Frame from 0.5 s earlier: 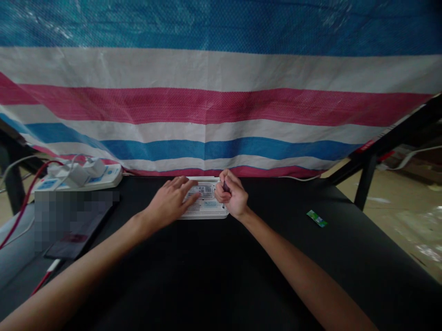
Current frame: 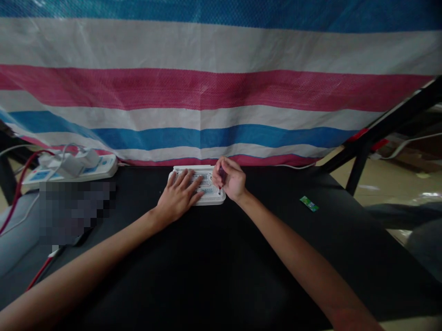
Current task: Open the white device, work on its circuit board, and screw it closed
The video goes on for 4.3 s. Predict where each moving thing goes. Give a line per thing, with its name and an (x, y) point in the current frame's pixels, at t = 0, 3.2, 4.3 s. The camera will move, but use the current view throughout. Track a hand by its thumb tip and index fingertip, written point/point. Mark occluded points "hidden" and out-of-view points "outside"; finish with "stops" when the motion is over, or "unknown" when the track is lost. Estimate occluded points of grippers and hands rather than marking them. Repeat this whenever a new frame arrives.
left hand: (201, 193)/(202, 178) (189, 192)/(196, 198) (201, 189)/(204, 177)

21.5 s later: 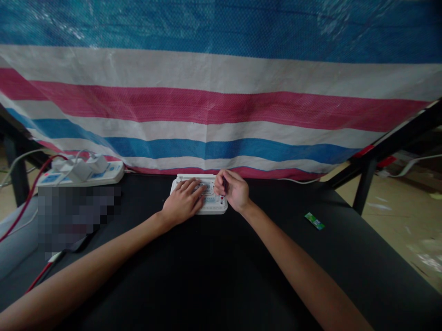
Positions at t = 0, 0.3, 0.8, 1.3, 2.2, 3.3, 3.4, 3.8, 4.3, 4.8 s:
right hand: (223, 171)/(222, 183) (223, 170)/(222, 181) (221, 174)/(226, 177) (221, 176)/(225, 178) (221, 170)/(222, 183) (224, 181)/(215, 181) (226, 181)/(218, 178) (218, 172)/(220, 185) (220, 179)/(213, 178) (218, 181)/(220, 194)

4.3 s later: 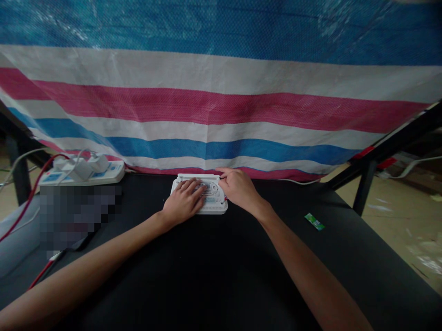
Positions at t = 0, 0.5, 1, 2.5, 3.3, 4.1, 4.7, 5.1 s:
right hand: (221, 179)/(213, 178) (219, 181)/(220, 195) (222, 177)/(240, 191) (225, 171)/(225, 183) (228, 176)/(224, 178) (233, 163)/(229, 188) (228, 172)/(226, 185) (229, 172)/(228, 185)

